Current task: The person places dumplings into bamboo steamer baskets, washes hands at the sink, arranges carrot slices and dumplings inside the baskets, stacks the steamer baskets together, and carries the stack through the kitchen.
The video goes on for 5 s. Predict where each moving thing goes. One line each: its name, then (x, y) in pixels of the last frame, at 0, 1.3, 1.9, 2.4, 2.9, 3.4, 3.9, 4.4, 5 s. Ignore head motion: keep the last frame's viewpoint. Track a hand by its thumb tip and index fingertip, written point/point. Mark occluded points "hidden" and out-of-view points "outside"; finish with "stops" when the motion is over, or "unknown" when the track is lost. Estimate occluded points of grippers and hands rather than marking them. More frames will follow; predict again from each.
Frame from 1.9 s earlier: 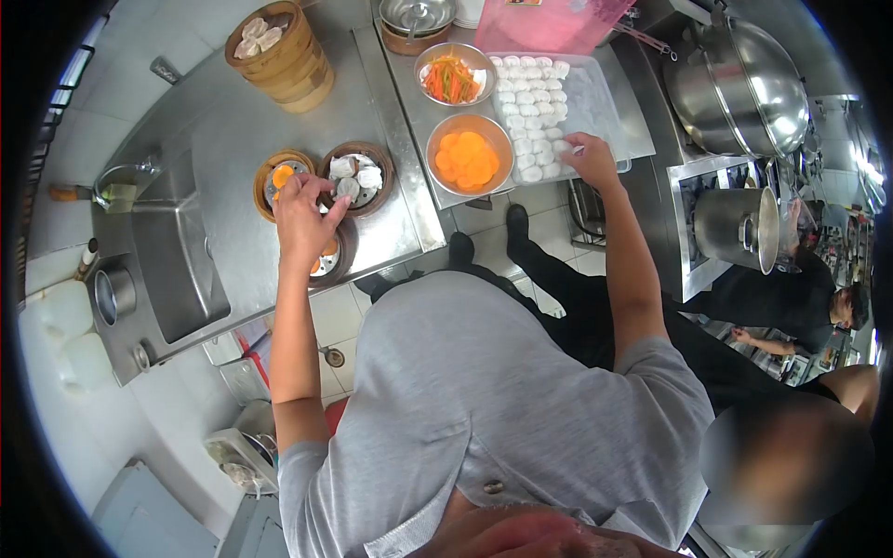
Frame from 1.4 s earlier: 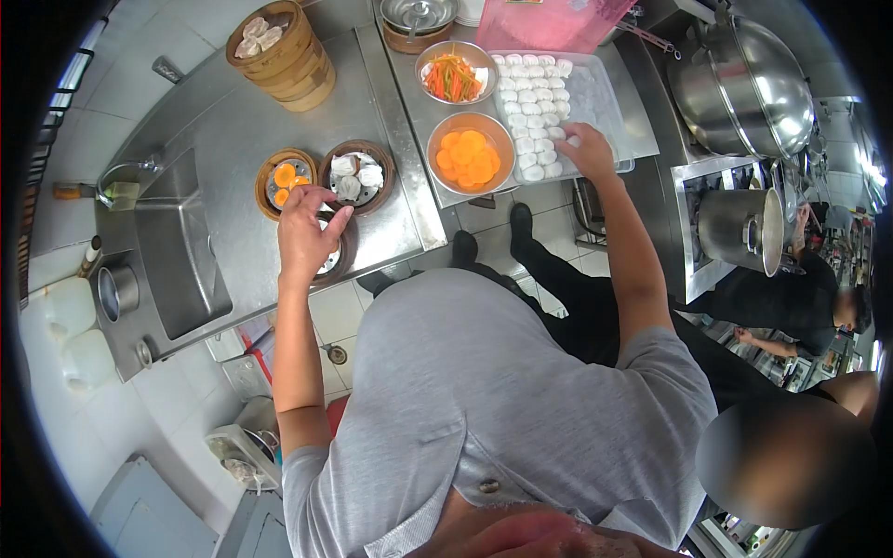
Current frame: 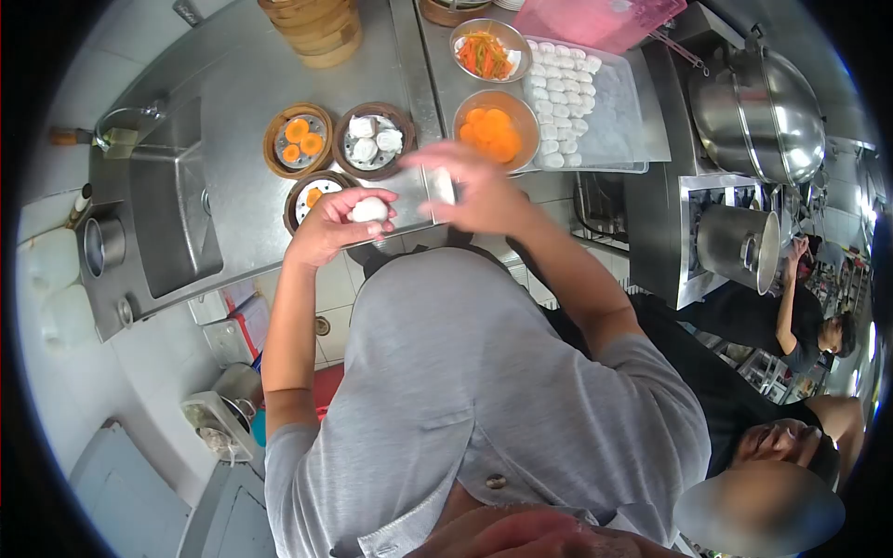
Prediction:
white dumpling: (368, 211) (315, 197) stops
white dumpling: hidden (589, 133) (432, 181) (328, 208) stops
white dumpling: hidden hidden hidden hidden hidden (583, 117) (589, 119) (346, 233) (312, 221)
left hand: (378, 224)/(390, 196) (308, 212)/(311, 184) (301, 209)/(305, 185) (301, 207)/(308, 185) (281, 222)/(269, 197) (295, 211)/(287, 193) (296, 218)/(284, 198) (354, 248)/(334, 222) (315, 235)/(298, 221)
right hand: (438, 197)/(422, 160) (586, 137)/(595, 123) (432, 193)/(431, 163) (331, 219)/(323, 199) (571, 112)/(582, 112) (581, 118)/(593, 115) (586, 121)/(600, 130) (337, 239)/(369, 230) (378, 226)/(392, 211)

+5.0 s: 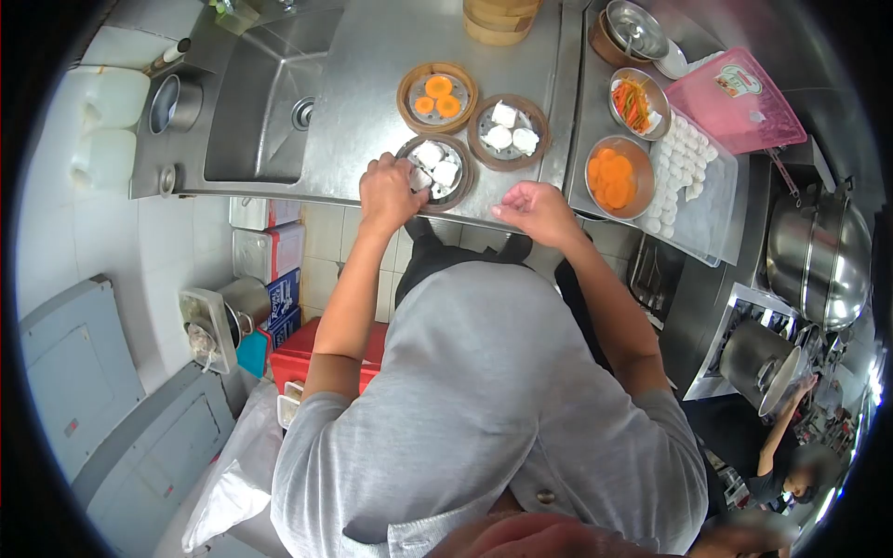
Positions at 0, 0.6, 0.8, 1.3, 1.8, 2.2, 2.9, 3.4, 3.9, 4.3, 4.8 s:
dark brown bamboo steamer basket: (434, 172) (433, 172) (430, 178) (518, 126) stops
brown bamboo steamer basket with three dumplings: (508, 131) (508, 131) (508, 131) (508, 131) (508, 131) (508, 131) (511, 165) stops
white dumpling: (445, 173) (445, 173) (445, 173) (445, 173) (445, 173) (445, 173) (445, 173) (537, 129) (541, 127) (546, 129) (589, 116)
white dumpling: (420, 179) (498, 130) (498, 130) (498, 130) (498, 130) (498, 130) (498, 130) (505, 128) stops
left hand: (421, 193)/(410, 172) (399, 176)/(393, 163) (395, 182)/(393, 168) (478, 123)/(462, 119) (485, 120)/(474, 117) (479, 118)/(468, 110) (479, 114)/(472, 104) (501, 143)/(492, 110) (501, 148)/(483, 124) (502, 149)/(482, 124) (500, 137)/(489, 106)
right hand: (493, 214)/(506, 205) (459, 215)/(477, 187) (455, 221)/(476, 195) (533, 181)/(558, 163) (530, 179)/(556, 162) (528, 178)/(555, 156) (510, 170)/(548, 149) (541, 149)/(560, 123) (537, 146)/(549, 127) (539, 150)/(551, 128) (536, 148)/(558, 117)

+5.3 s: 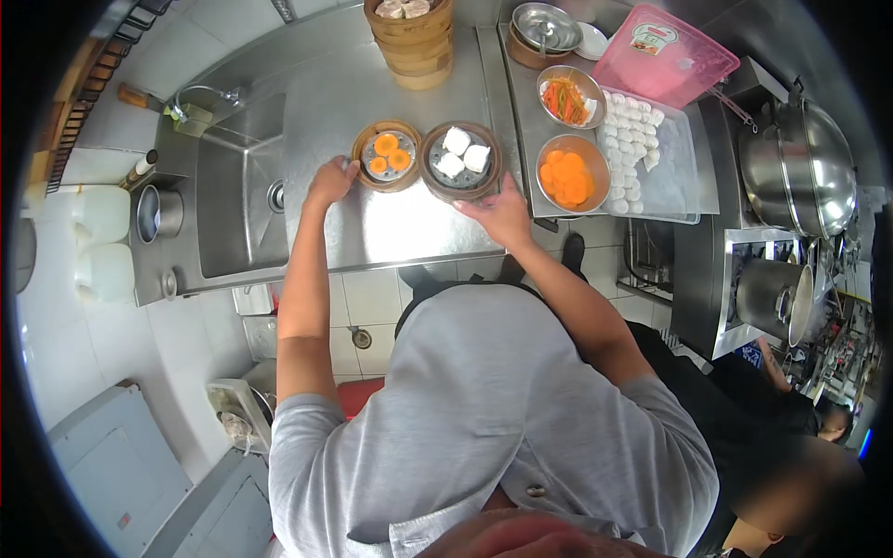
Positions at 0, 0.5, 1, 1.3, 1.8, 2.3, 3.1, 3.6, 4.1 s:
dark brown bamboo steamer basket: (462, 159) (454, 130) (462, 158) stops
brown bamboo steamer basket with three dumplings: (463, 195) (450, 166) (457, 171) stops
light bamboo steamer basket with carrot slices: (386, 155) (379, 179) (405, 125) (454, 118) stops
white dumpling: hidden hidden (650, 162) (648, 159) (616, 137) (468, 120) (479, 117) stops
white dumpling: hidden hidden hidden hidden hidden hidden (663, 151) (653, 154) (539, 162)
left hand: (355, 162)/(344, 160) (350, 185)/(344, 199) (365, 122)/(354, 143) (418, 108)/(405, 124) (424, 106)/(408, 120) (431, 120)/(443, 108) (449, 131)/(458, 107) (453, 124)/(452, 94) (544, 185)/(547, 136)
right hand: (458, 208)/(504, 175) (474, 183)/(499, 162) (646, 166)/(664, 156) (643, 163)/(659, 157) (609, 146)/(621, 133) (465, 129)/(477, 110) (656, 154)/(665, 139) (654, 162)/(661, 158) (543, 172)/(553, 167)

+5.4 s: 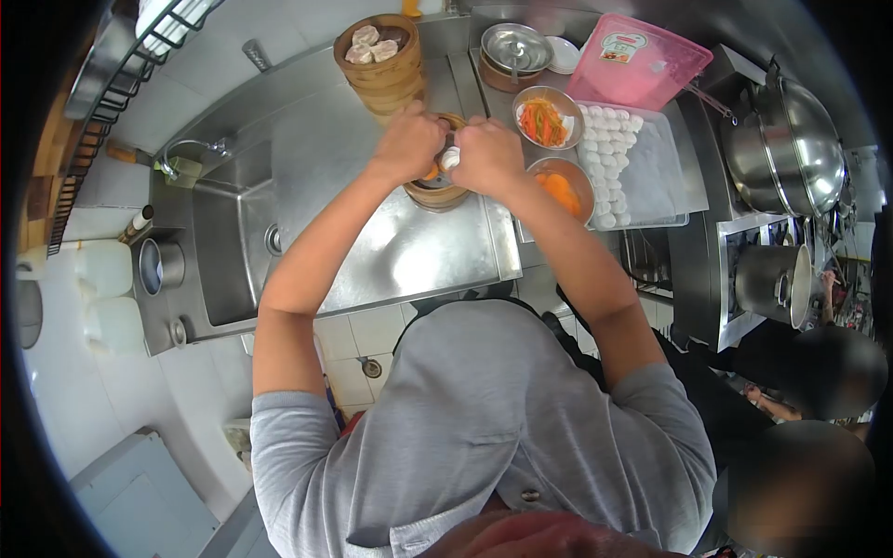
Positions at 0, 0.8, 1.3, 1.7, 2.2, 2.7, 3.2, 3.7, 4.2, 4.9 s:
white dumpling: hidden (640, 142) (632, 147) (640, 154) (451, 194) (430, 166) stops
left hand: (424, 162)/(438, 140) (393, 173)/(403, 139) (414, 183)/(419, 153) (481, 200)/(474, 157) (463, 213)/(453, 176) (442, 181)/(418, 134) (434, 181)/(425, 138) (371, 127)/(363, 108) (333, 28)/(334, 41) (356, 24)/(374, 31)
right hand: (461, 166)/(464, 147) (634, 144)/(640, 133) (631, 153)/(641, 146) (628, 161)/(636, 168) (457, 223)/(467, 211) (500, 267)/(505, 252) (521, 280)/(529, 267) (482, 298)/(492, 289) (486, 310)/(495, 305) (395, 284)/(407, 293)

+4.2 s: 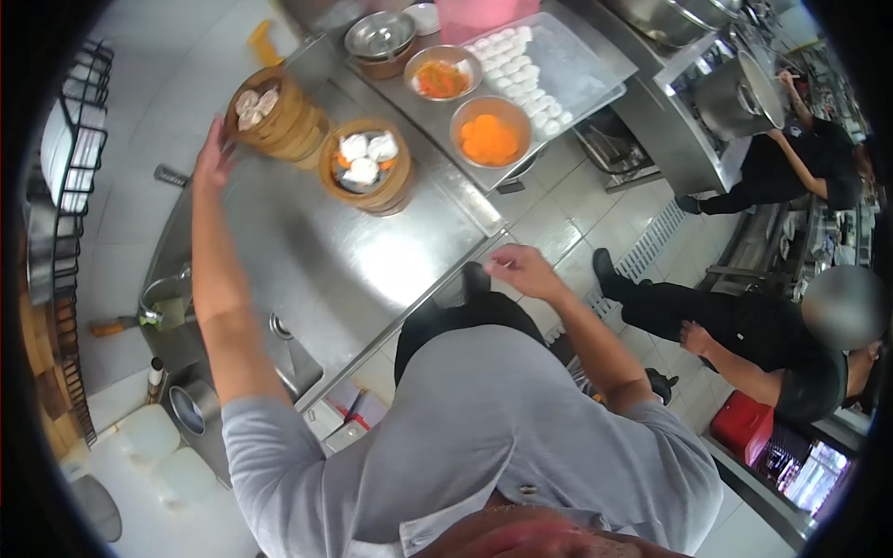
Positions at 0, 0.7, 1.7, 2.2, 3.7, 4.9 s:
light bamboo steamer basket with carrot slices: (364, 160) (364, 160) (364, 160) (364, 160) (364, 160) (384, 178)
stack of bamboo steamers with siu mai on top: (278, 119) (286, 121) (292, 221) (303, 227) (321, 114) (306, 120)
left hand: (215, 114)/(225, 125) (234, 100)/(253, 96) (243, 211)/(265, 200) (240, 249)/(288, 233) (217, 135)/(304, 121) (315, 168)/(349, 176)
right hand: (488, 269)/(494, 261) (391, 293)/(409, 296) (334, 230)/(342, 222) (334, 221)/(338, 218) (377, 70)/(364, 99) (413, 123)/(383, 134)

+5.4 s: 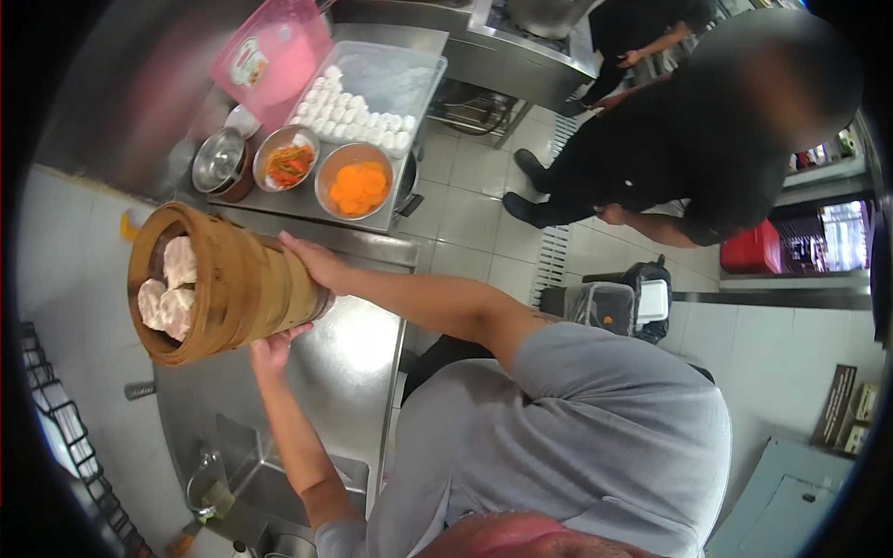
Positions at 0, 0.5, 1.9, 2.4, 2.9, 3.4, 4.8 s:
light bamboo steamer basket with carrot slices: (301, 286) (337, 314) hidden hidden hidden hidden hidden
stack of bamboo steamers with siu mai on top: (207, 285) (214, 289) (676, 155) (724, 169) (747, 189) (768, 224) (794, 255)
left hand: (244, 310)/(271, 294) (261, 321)/(292, 306) (655, 166)/(654, 181) (710, 167)/(705, 181) (735, 177)/(731, 184) (756, 198)/(753, 204) (789, 235)/(785, 240)
right hand: (285, 231)/(275, 248) (335, 262)/(310, 266) (710, 206)/(684, 189) (741, 210)/(724, 196) (755, 213)/(744, 206) (763, 227)/(756, 225) (787, 257)/(783, 255)

